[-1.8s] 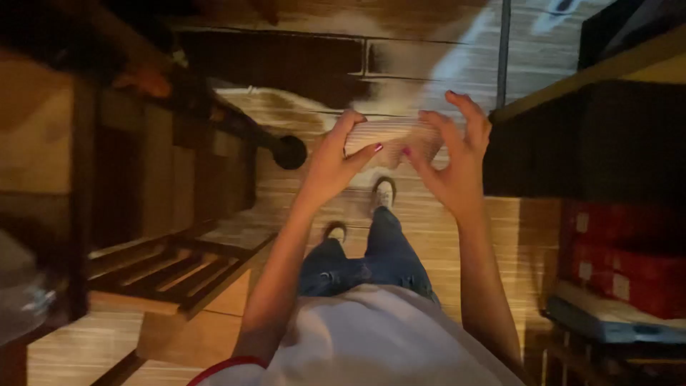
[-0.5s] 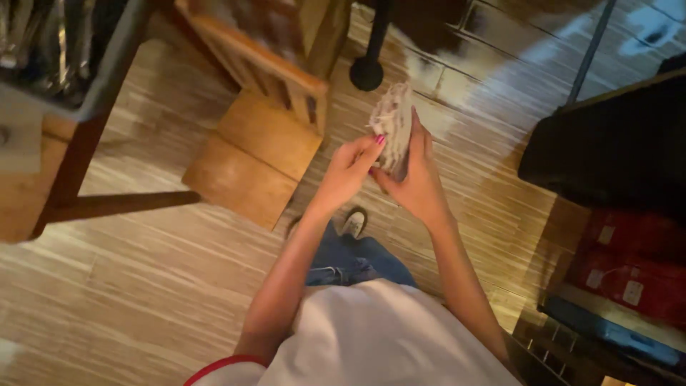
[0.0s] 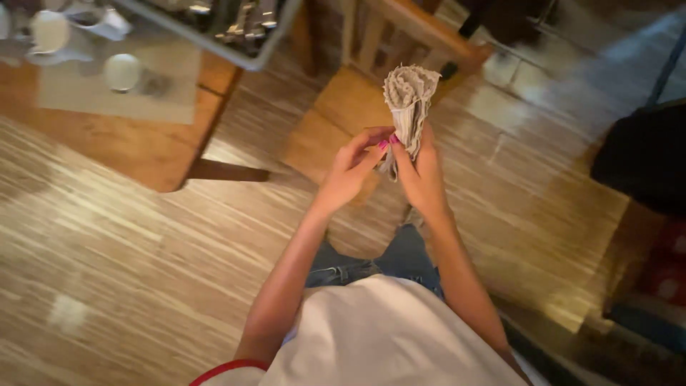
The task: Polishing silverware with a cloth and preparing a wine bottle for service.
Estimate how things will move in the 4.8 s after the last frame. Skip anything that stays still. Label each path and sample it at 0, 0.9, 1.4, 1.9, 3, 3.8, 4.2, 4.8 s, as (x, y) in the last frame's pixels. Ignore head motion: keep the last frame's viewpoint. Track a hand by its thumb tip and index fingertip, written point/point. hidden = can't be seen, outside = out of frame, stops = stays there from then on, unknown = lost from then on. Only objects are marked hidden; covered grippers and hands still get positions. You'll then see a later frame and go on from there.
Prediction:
striped white cloth: (407, 113) (344, 107) (241, 174) (64, 245) outside outside outside outside
left hand: (382, 148)/(390, 129) (331, 162)/(335, 143) (228, 218)/(235, 202) (65, 285)/(75, 271) outside outside outside outside
right hand: (396, 140)/(402, 120) (345, 154)/(346, 119) (247, 215)/(247, 185) (79, 287)/(76, 259) outside outside outside outside

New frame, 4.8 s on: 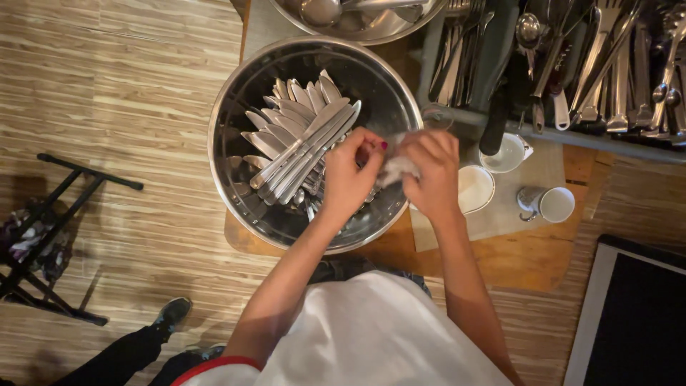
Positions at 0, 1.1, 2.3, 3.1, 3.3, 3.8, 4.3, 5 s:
striped white cloth: (399, 161) (580, 159) (619, 128) (591, 145) (595, 147) (533, 143) (421, 130) (369, 124)
left hand: (380, 149)/(379, 146) (546, 189)/(537, 165) (571, 158)/(566, 130) (567, 152)/(569, 141) (559, 149)/(557, 140) (510, 149)/(501, 140) (400, 140)/(395, 131) (358, 135)/(352, 127)
right hand: (408, 173)/(399, 156) (580, 175)/(590, 154) (601, 138)/(656, 105) (597, 146)/(611, 123) (598, 151)/(618, 125) (539, 143)/(558, 114) (425, 130)/(445, 97) (371, 129)/(388, 91)

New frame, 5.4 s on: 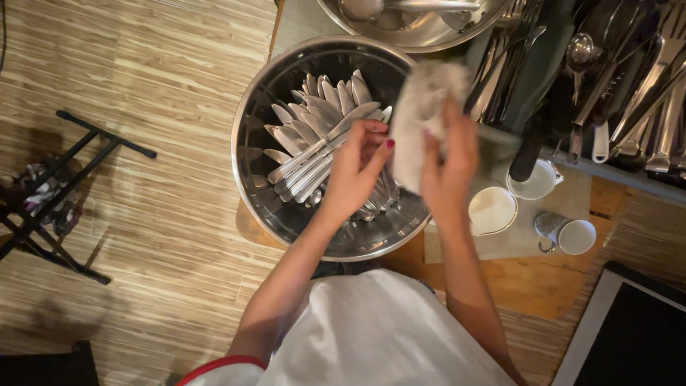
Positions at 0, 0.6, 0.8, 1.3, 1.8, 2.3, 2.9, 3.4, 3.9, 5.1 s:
striped white cloth: (426, 120) (411, 124) (438, 104) (314, 90) (382, 158) (398, 198) (331, 134) (271, 61) (275, 56) (246, 154)
left hand: (389, 145)/(382, 129) (384, 143)/(380, 127) (377, 143)/(374, 126) (314, 121)/(312, 107) (370, 172)/(372, 156) (386, 201)/(381, 193) (318, 144)/(310, 144) (247, 88)/(246, 70) (240, 90)/(222, 64) (207, 136)/(213, 112)
right hand: (433, 134)/(449, 97) (419, 151)/(414, 115) (438, 122)/(456, 76) (339, 134)/(312, 89) (397, 178)/(404, 141) (405, 222)/(428, 169) (335, 150)/(339, 104) (272, 100)/(265, 36) (273, 70)/(279, 31) (251, 174)/(252, 153)

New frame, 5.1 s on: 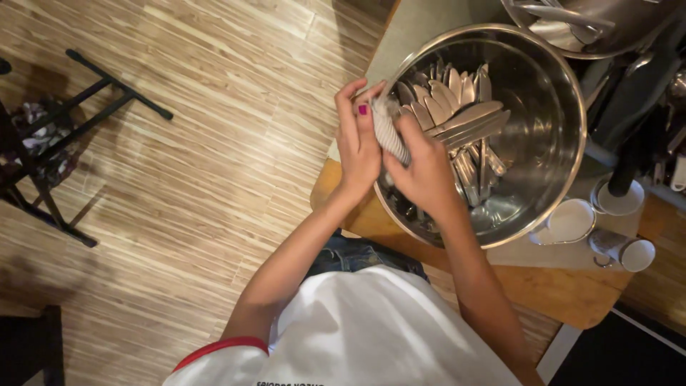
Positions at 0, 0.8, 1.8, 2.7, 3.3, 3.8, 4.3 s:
striped white cloth: (390, 129) (370, 166) (437, 236) (519, 215) (572, 128) (577, 139) (566, 182)
left hand: (361, 104)/(362, 80) (352, 165)/(332, 132) (435, 243)/(429, 202) (477, 224)/(480, 216) (539, 170)/(538, 157) (543, 179)/(534, 156) (536, 216)/(528, 188)
right hand: (386, 150)/(395, 129) (377, 194)/(373, 165) (419, 250)/(430, 225) (479, 226)/(498, 214) (542, 145)/(595, 98) (554, 177)/(559, 150) (533, 220)/(545, 200)

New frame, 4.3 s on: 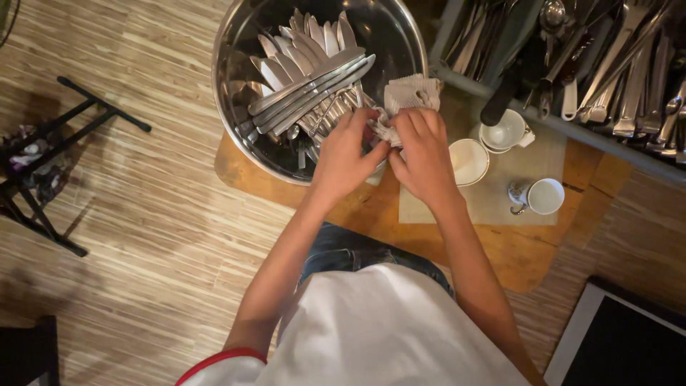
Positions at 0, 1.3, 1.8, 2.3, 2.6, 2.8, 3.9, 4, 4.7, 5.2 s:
striped white cloth: (407, 104) (417, 49) (363, 50) (371, 39) (342, 29) (335, 32) (348, 19) (334, 13) (333, 18) (377, 67)
left hand: (385, 142)/(375, 116) (399, 98)/(394, 62) (344, 55)/(340, 36) (336, 28)/outside (311, 6)/outside outside outside outside (291, 30)/outside (308, 78)/(314, 55)
right hand: (393, 152)/(392, 125) (412, 106)/(409, 75) (345, 59)/(382, 18) (374, 33)/(373, 31) (344, 21)/(347, 19) (336, 28)/(339, 26) (369, 33)/(363, 32) (356, 21)/(351, 21) (346, 3)/outside (367, 73)/(390, 48)

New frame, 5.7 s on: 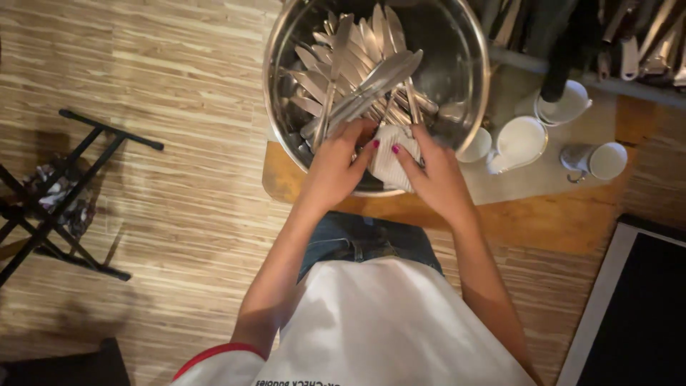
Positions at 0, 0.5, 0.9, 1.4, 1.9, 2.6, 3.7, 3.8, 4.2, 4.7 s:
striped white cloth: (393, 153) (511, 231) (486, 224) (512, 169) (576, 170) (547, 150) (514, 128) (515, 133) (505, 141) (524, 138)
small clear plastic cup: hidden hidden hidden (515, 70) (515, 70) (515, 70) (515, 70) (515, 70) (518, 83) (562, 83)
left hand: (371, 145)/(372, 125) (487, 258)/(482, 227) (478, 242)/(473, 225) (491, 202)/(506, 170) (536, 179)/(544, 163) (518, 150)/(515, 141) (484, 112)/(464, 87) (475, 123)/(461, 98) (476, 117)/(476, 77) (488, 120)/(481, 74)
right hand: (398, 152)/(406, 136) (529, 220)/(534, 203) (510, 235)/(547, 210) (514, 188)/(541, 153) (581, 176)/(605, 152) (564, 148)/(566, 140) (500, 101)/(504, 91) (499, 108)/(503, 96) (491, 112)/(502, 95) (514, 114)/(533, 102)

